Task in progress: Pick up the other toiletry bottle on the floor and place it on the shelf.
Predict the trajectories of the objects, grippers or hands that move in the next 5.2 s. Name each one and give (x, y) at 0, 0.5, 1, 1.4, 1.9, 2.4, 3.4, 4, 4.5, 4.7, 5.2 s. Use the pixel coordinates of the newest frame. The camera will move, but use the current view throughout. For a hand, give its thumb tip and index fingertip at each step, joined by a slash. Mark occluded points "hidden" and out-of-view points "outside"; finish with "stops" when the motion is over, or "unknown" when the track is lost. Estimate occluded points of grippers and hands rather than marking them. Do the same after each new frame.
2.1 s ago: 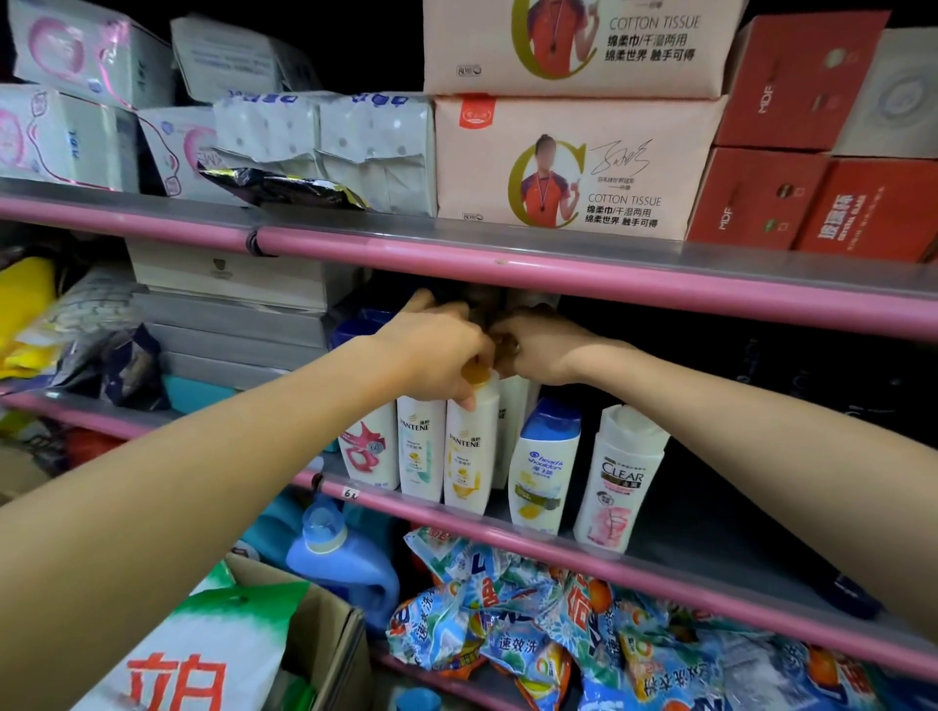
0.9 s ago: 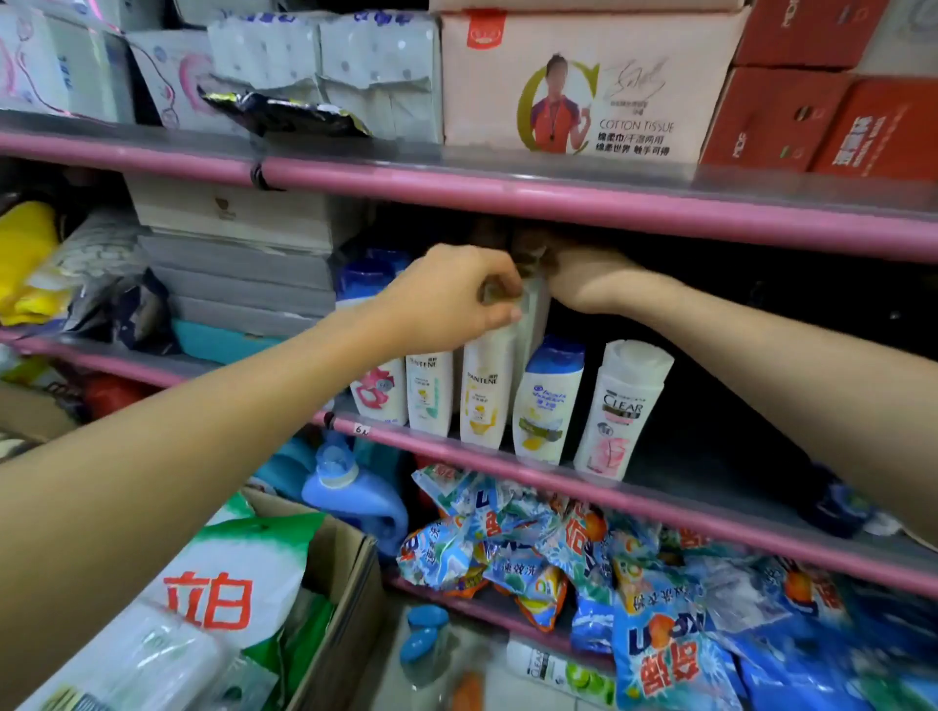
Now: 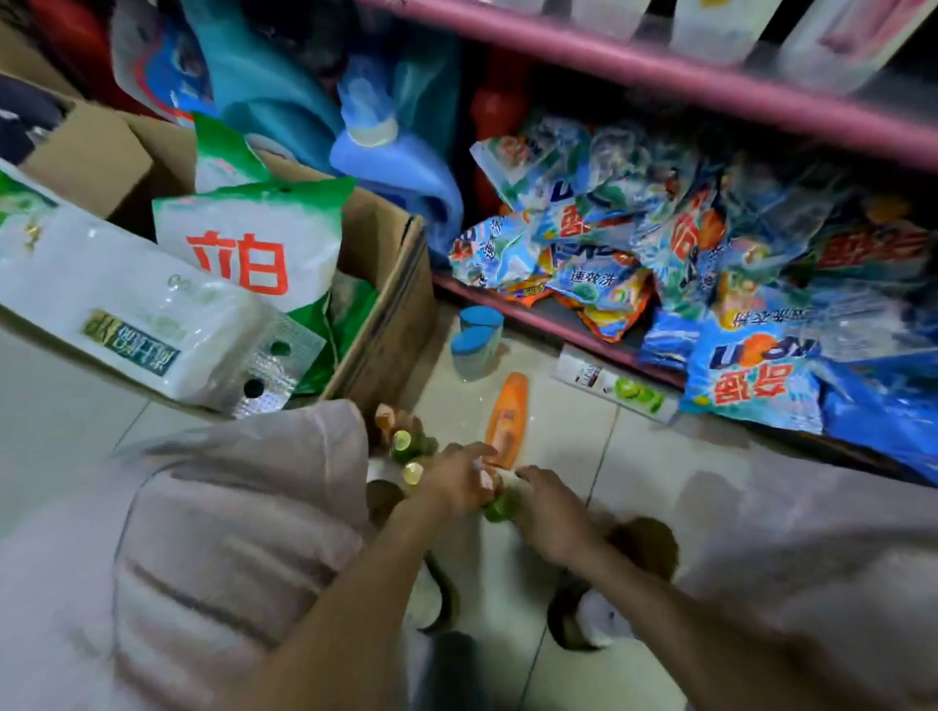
orange shampoo bottle: (488, 478) (482, 485) (491, 427) (581, 323) outside outside outside outside outside outside outside
green shampoo bottle: (501, 504) (507, 512) (536, 461) (757, 317) outside outside outside outside outside outside outside
left hand: (493, 481)/(491, 449) (494, 503)/(499, 461) (499, 426)/(487, 397) (614, 255)/(628, 240) unknown
right hand: (514, 507)/(511, 468) (496, 522)/(496, 470) (533, 443)/(540, 434) (872, 233)/(856, 228) outside unknown

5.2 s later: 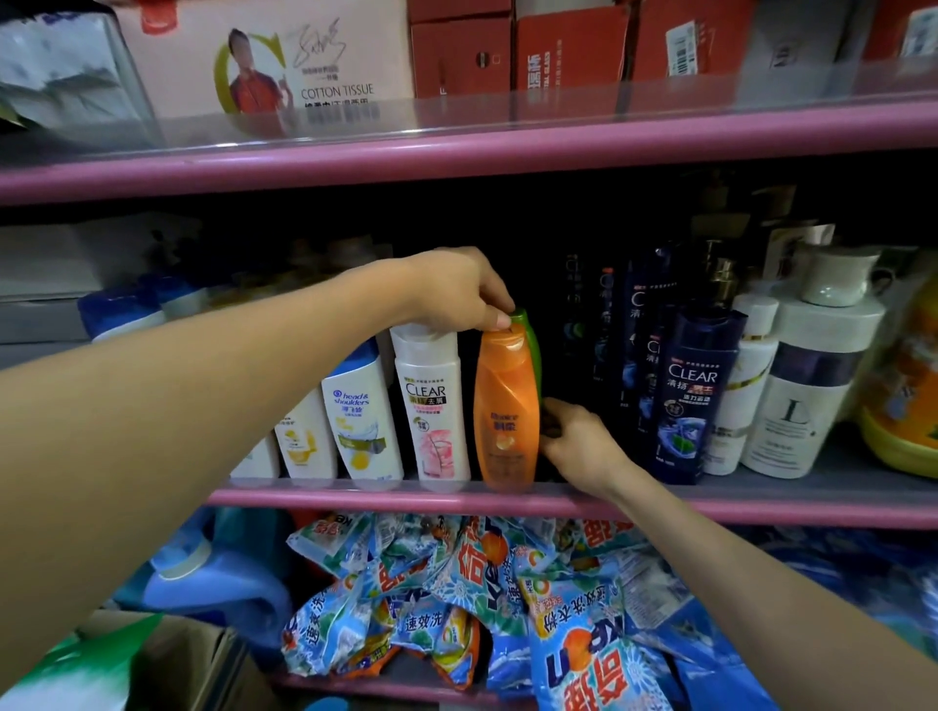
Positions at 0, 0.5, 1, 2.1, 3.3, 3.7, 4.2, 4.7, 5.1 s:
green shampoo bottle: (529, 367) (493, 333) stops
orange shampoo bottle: outside outside outside outside outside (603, 470) (597, 406) (578, 361) (536, 319)
yellow shampoo bottle: outside outside outside outside outside hidden (271, 665) (266, 580) (238, 548)
left hand: (508, 314)/(516, 298) (515, 306)/(526, 303) outside outside (315, 700)/(299, 659) (425, 438)/(408, 400) (389, 447)/(372, 429) (341, 505)/(326, 495) (330, 497)/(313, 488)
right hand: (529, 434)/(521, 421) (556, 436)/(558, 402) outside outside outside/(408, 692) (554, 506)/(599, 415) (571, 416)/(615, 386) (560, 416)/(576, 397) (546, 397)/(534, 396)

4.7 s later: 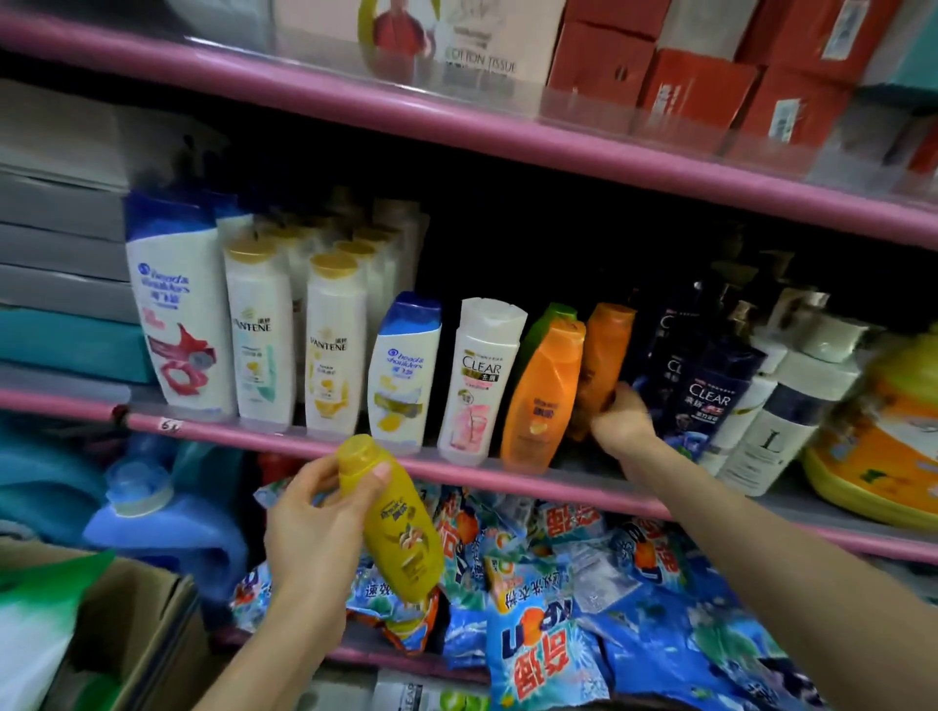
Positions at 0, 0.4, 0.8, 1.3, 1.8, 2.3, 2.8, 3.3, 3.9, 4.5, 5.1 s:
orange shampoo bottle: (601, 367) (568, 319) (559, 311) (552, 310) (552, 300) stops
yellow shampoo bottle: (391, 517) (383, 489) (412, 494) (423, 497) (451, 563) (633, 453) (615, 370) (589, 333) (561, 281) (562, 282) hidden
left hand: (381, 462)/(364, 451) (377, 452)/(360, 442) (407, 467)/(387, 446) (422, 469)/(404, 442) (484, 499)/(470, 461) (549, 467)/(546, 410) (605, 358)/(596, 290) (583, 387)/(578, 337) (582, 394)/(573, 339) (588, 396)/(578, 337) (554, 469)/(582, 466)
right hand: (572, 413)/(586, 398) (559, 394)/(547, 391) (549, 387)/(543, 393) (548, 399)/(534, 398) (497, 567)/(507, 502) (603, 420)/(634, 394) (585, 400)/(614, 392) (566, 380)/(569, 383) (541, 373)/(542, 365) (548, 379)/(544, 371) (578, 460)/(568, 437)

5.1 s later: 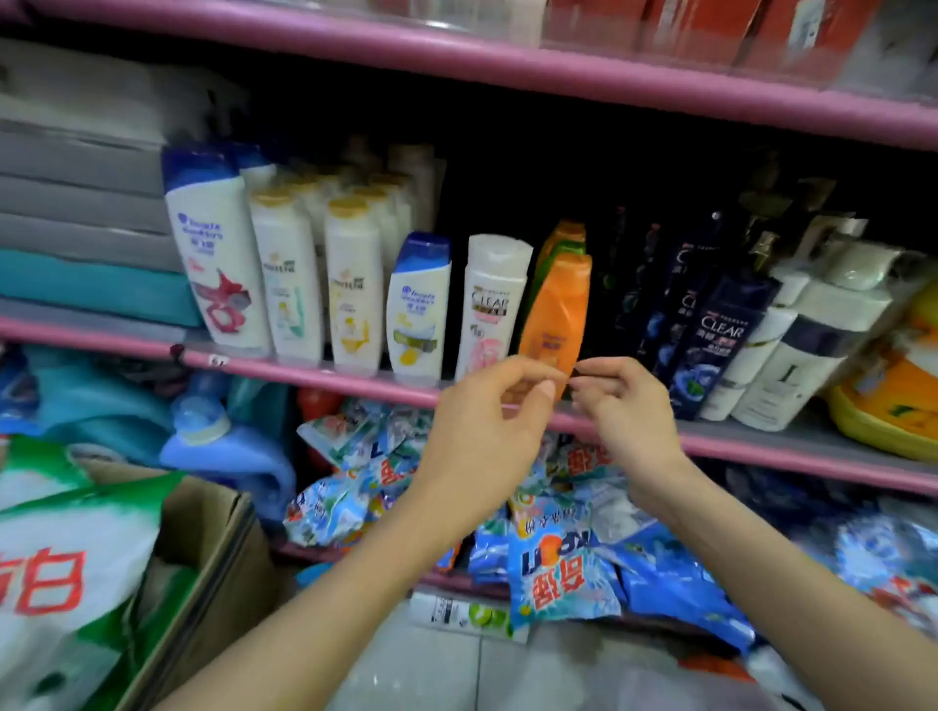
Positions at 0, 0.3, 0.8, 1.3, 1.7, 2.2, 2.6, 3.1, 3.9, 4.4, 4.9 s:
orange shampoo bottle: hidden outside outside outside (212, 699) (233, 672) (258, 580) (410, 611) (524, 390) (528, 331) (600, 345)
green shampoo bottle: hidden hidden outside outside outside outside (317, 640) (545, 643) (707, 296) (656, 334) (712, 269)
left hand: (551, 384)/(577, 381) (366, 558)/(376, 559) outside (219, 704)/outside (225, 699)/(235, 694) (247, 660)/(235, 668) (262, 533)/(231, 532) (499, 408)/(439, 391) (613, 245)/(572, 264) (568, 182)/(555, 216) (608, 175)/(596, 210)
right hand: (585, 386)/(576, 365) (464, 524)/(453, 507) (253, 702)/(259, 663) outside/(219, 706) outside/(217, 708) (264, 703)/(275, 677) (331, 540)/(325, 557) (558, 395)/(510, 416) (700, 190)/(692, 212) (652, 288)/(677, 278) (562, 311)/(578, 263)

